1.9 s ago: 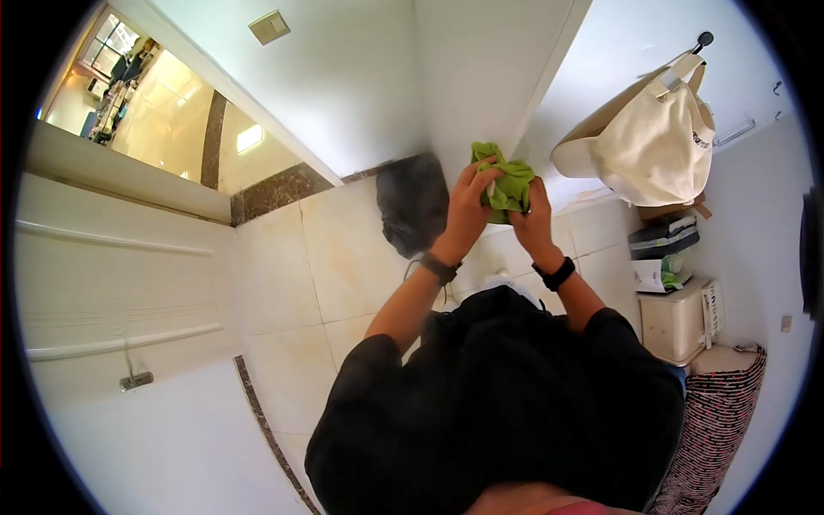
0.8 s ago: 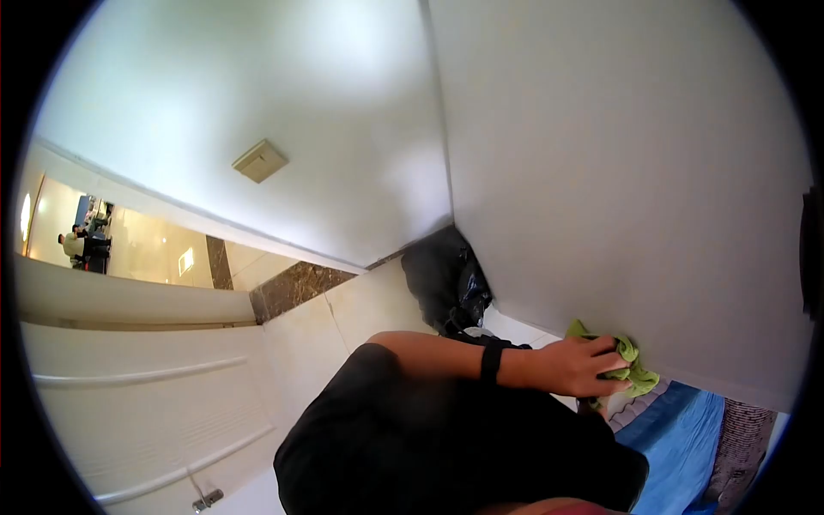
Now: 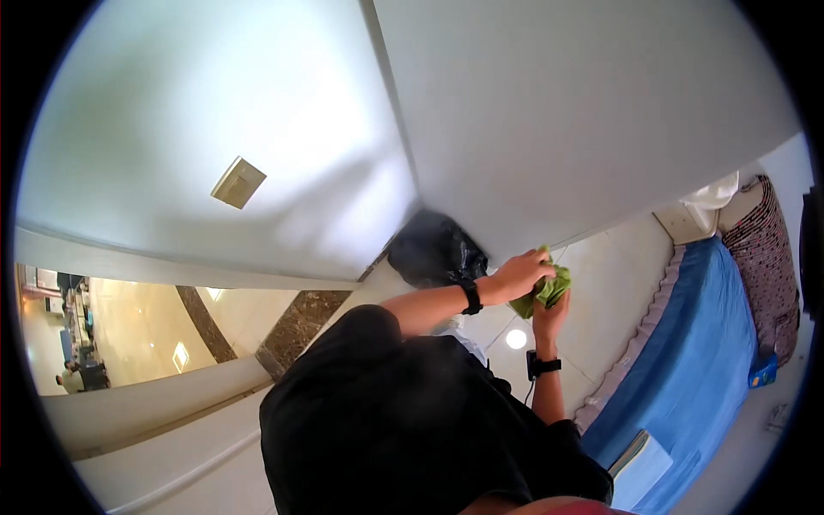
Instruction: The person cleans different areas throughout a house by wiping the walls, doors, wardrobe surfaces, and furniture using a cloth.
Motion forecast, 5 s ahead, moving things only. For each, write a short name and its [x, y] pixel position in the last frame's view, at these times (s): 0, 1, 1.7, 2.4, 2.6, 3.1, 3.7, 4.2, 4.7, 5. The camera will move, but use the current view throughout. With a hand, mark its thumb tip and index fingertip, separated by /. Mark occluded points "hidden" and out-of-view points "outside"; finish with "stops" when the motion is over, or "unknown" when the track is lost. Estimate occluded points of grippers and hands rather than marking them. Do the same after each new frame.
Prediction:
green cleaning cloth: [547, 286] [171, 303] [165, 293] [174, 294] [173, 292] [162, 262] [152, 162] [160, 112] [147, 81] [138, 73]
left hand: [534, 279]/[552, 276] [174, 308]/[157, 304] [162, 296]/[144, 296] [152, 290]/[144, 285] [150, 294]/[146, 279] [146, 258]/[143, 251] [148, 168]/[148, 160] [156, 117]/[157, 109] [146, 86]/[145, 81] [139, 77]/[136, 73]
right hand: [540, 293]/[555, 278] [184, 311]/[170, 301] [180, 294]/[172, 286] [203, 277]/[206, 272] [210, 269]/[216, 265] [193, 248]/[201, 245] [153, 169]/[158, 159] [159, 117]/[165, 108] [148, 83]/[148, 77] [141, 74]/[139, 69]

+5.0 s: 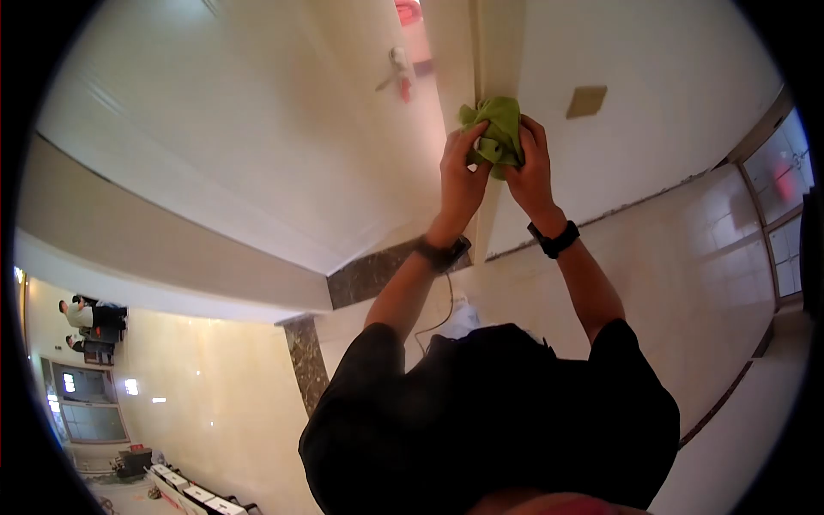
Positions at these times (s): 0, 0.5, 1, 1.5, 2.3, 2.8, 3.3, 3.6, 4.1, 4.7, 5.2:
green cleaning cloth: [494, 133] [492, 143] [495, 137] [329, 246] [139, 276] [168, 290] [124, 297] [137, 296] [121, 295] [123, 305] [115, 315]
left hand: [490, 158]/[485, 125] [479, 160]/[483, 137] [480, 154]/[484, 131] [322, 255]/[321, 237] [139, 281]/[131, 278] [154, 300]/[149, 288] [123, 301]/[115, 295] [125, 300]/[117, 294] [119, 299]/[110, 293] [129, 308]/[121, 301] [121, 315]/[114, 313]
right hand: [503, 155]/[511, 119] [491, 155]/[500, 138] [485, 148]/[503, 135] [329, 254]/[334, 239] [145, 285]/[137, 268] [176, 295]/[180, 288] [131, 299]/[125, 290] [151, 301]/[154, 290] [128, 302]/[124, 291] [121, 306]/[117, 299] [113, 317]/[115, 315]

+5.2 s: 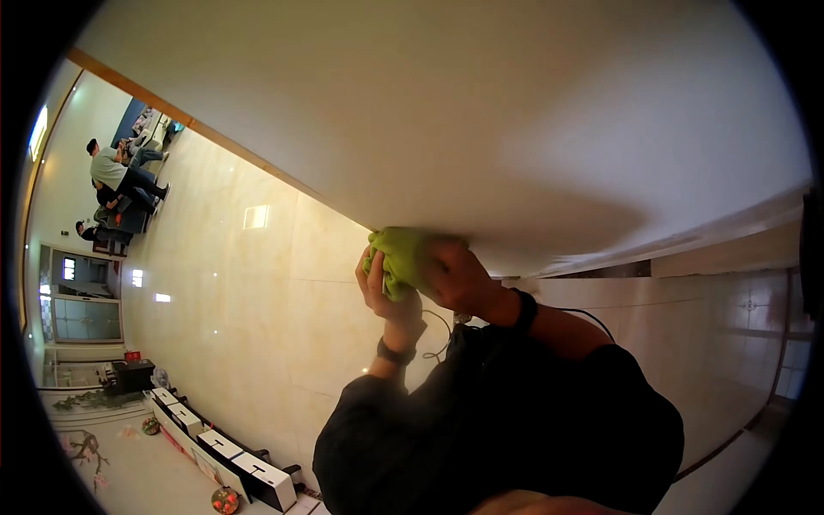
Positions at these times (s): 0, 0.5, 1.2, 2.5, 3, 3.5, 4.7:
green cleaning cloth: [398, 259] [482, 256] [354, 258] [401, 259] [372, 239] [373, 231] [382, 118]
left hand: [403, 258]/[378, 248] [465, 267]/[462, 251] [351, 257]/[327, 244] [377, 260]/[386, 251] [358, 228]/[349, 217] [341, 197]/[343, 195] [378, 97]/[374, 87]
right hand: [416, 271]/[415, 262] [477, 272]/[479, 249] [367, 278]/[359, 251] [395, 270]/[411, 250] [364, 220]/[394, 236] [399, 223]/[415, 261] [390, 130]/[398, 129]

